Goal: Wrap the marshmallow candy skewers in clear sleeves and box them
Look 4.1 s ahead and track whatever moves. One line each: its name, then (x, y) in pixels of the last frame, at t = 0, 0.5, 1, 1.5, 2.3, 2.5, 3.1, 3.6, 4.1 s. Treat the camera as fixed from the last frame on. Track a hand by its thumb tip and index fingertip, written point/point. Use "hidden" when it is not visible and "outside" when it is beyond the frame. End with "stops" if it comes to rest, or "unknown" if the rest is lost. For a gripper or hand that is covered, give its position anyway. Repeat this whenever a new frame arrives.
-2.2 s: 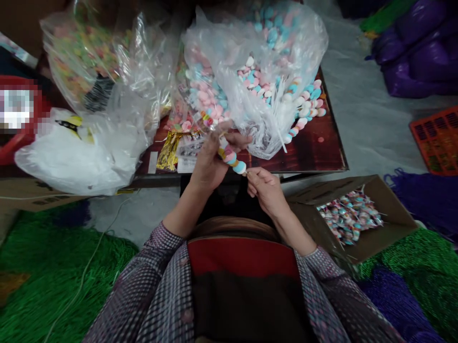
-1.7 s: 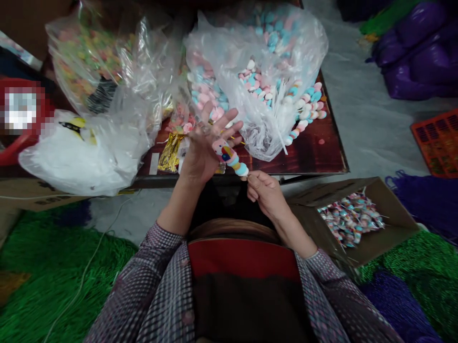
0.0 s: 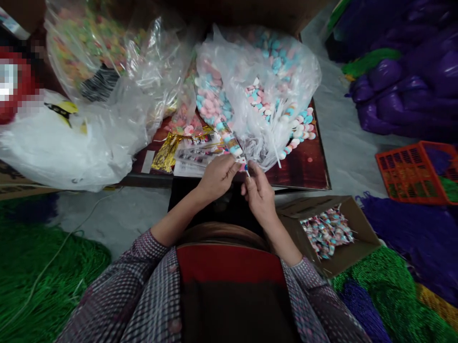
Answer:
marshmallow candy skewer: (232, 145) (232, 147) (228, 152) (264, 163) (196, 134) stops
clear printed sleeve: (232, 145) (233, 149) (229, 154) (262, 165) (196, 137) stops
left hand: (243, 162)/(233, 174) (235, 154)/(243, 157) (241, 166)/(241, 181) (259, 188)/(253, 194) (203, 149)/(204, 160) (199, 149)/(201, 158) stops
right hand: (245, 176)/(242, 165) (239, 179)/(230, 183) (241, 185)/(238, 193) (248, 171)/(250, 163) (236, 150)/(234, 150) (242, 148)/(238, 147) (240, 147)/(237, 146) (236, 150)/(239, 152) (242, 146)/(245, 152)

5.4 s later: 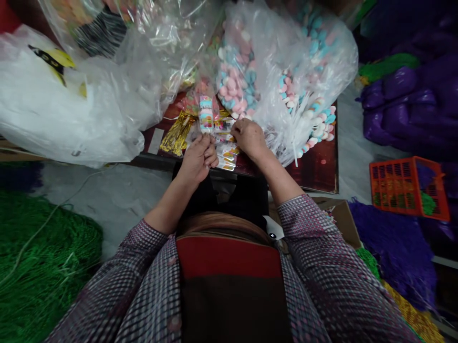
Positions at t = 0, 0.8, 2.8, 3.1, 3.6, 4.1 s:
marshmallow candy skewer: (207, 114) (188, 109) (239, 128) (241, 130) (262, 143) (247, 123)
clear printed sleeve: (207, 117) (188, 112) (238, 130) (240, 132) (261, 144) (246, 125)
gold twist tie: hidden (209, 119) (231, 146) (233, 148) (242, 161) (237, 144)
left hand: (210, 128)/(212, 141) (193, 120)/(197, 135) (235, 139)/(227, 154) (234, 134)/(230, 154) (241, 150)/(233, 172) (236, 136)/(234, 153)
right hand: (235, 130)/(230, 132) (217, 121)/(215, 123) (233, 150)/(228, 153) (236, 150)/(235, 155) (239, 159)/(234, 155) (241, 144)/(237, 152)

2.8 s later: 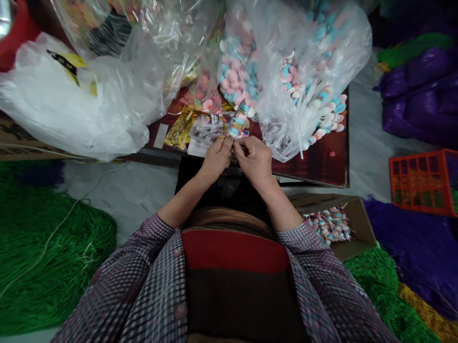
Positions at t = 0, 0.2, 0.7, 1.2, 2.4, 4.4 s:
marshmallow candy skewer: (240, 120) (242, 122) (264, 134) (248, 114) (227, 127) hidden
clear printed sleeve: (240, 122) (242, 124) (262, 135) (247, 116) (227, 130) hidden
gold twist tie: (233, 139) (234, 141) (244, 153) (239, 137) (235, 148) hidden
left hand: (236, 131)/(230, 147) (235, 126)/(232, 147) (243, 143)/(234, 164) (238, 129)/(236, 145) unknown
right hand: (235, 142)/(231, 147) (238, 142)/(237, 148) (240, 151)/(236, 148) (242, 136)/(239, 144) (242, 145)/(238, 151) (330, 199)/(324, 193)

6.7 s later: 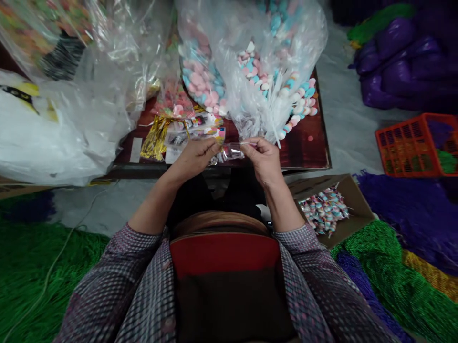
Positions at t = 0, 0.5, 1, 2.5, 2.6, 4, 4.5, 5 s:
clear printed sleeve: (229, 151) (242, 159) (234, 152) (223, 145) (223, 145) hidden (241, 166) (228, 169)
marshmallow candy skewer: hidden hidden hidden (321, 114) (315, 124) (300, 116) (255, 151) (236, 154)
left hand: (223, 145)/(211, 156) (236, 156)/(233, 163) (225, 149)/(224, 155) (217, 146)/(216, 151) (218, 146)/(216, 151) unknown
right hand: (239, 142)/(240, 143) (257, 146)/(258, 168) (287, 121)/(282, 123) (317, 115)/(312, 113) (314, 118)/(309, 119) (300, 117)/(300, 117) (257, 155)/(250, 147) (240, 162)/(234, 151)

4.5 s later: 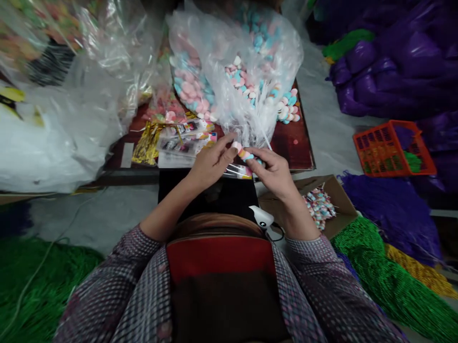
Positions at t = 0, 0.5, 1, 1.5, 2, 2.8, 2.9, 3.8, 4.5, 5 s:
clear printed sleeve: (233, 170) (220, 172) (217, 170) (214, 167) (211, 164) (215, 165) (214, 162) (214, 157) (229, 166) (229, 166)
marshmallow candy skewer: (245, 154) (227, 158) (218, 156) (221, 159) (221, 150) (220, 135) (224, 136) (263, 149) (235, 135) (241, 134)
left hand: (234, 149)/(238, 141) (230, 151)/(231, 153) (216, 139)/(220, 141) (220, 145)/(221, 146) (199, 141)/(210, 141) (222, 163)/(218, 165) (217, 158)/(214, 163) (210, 154)/(210, 157) (227, 163)/(226, 166) (220, 162)/(216, 166)
right hand: (246, 159)/(240, 151) (231, 166)/(226, 155) (229, 180)/(227, 178) (230, 176)/(225, 181) unknown

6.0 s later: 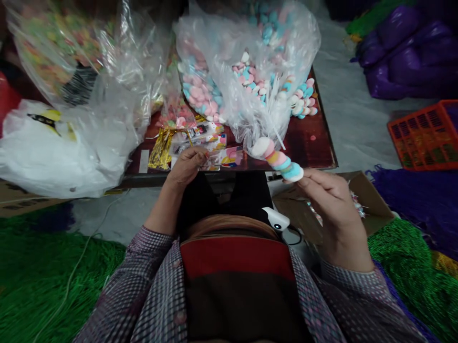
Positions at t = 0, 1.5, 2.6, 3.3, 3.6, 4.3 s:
marshmallow candy skewer: (278, 160) (264, 166) (271, 165) (260, 165) (260, 171) (250, 168)
left hand: (204, 154)/(206, 157) (213, 151)/(214, 154) stops
right hand: (294, 176)/(285, 182) (279, 180)/(273, 179) (292, 179)/(284, 188) (279, 181)/(271, 188) (280, 183)/(274, 192) (270, 177)/(266, 179)

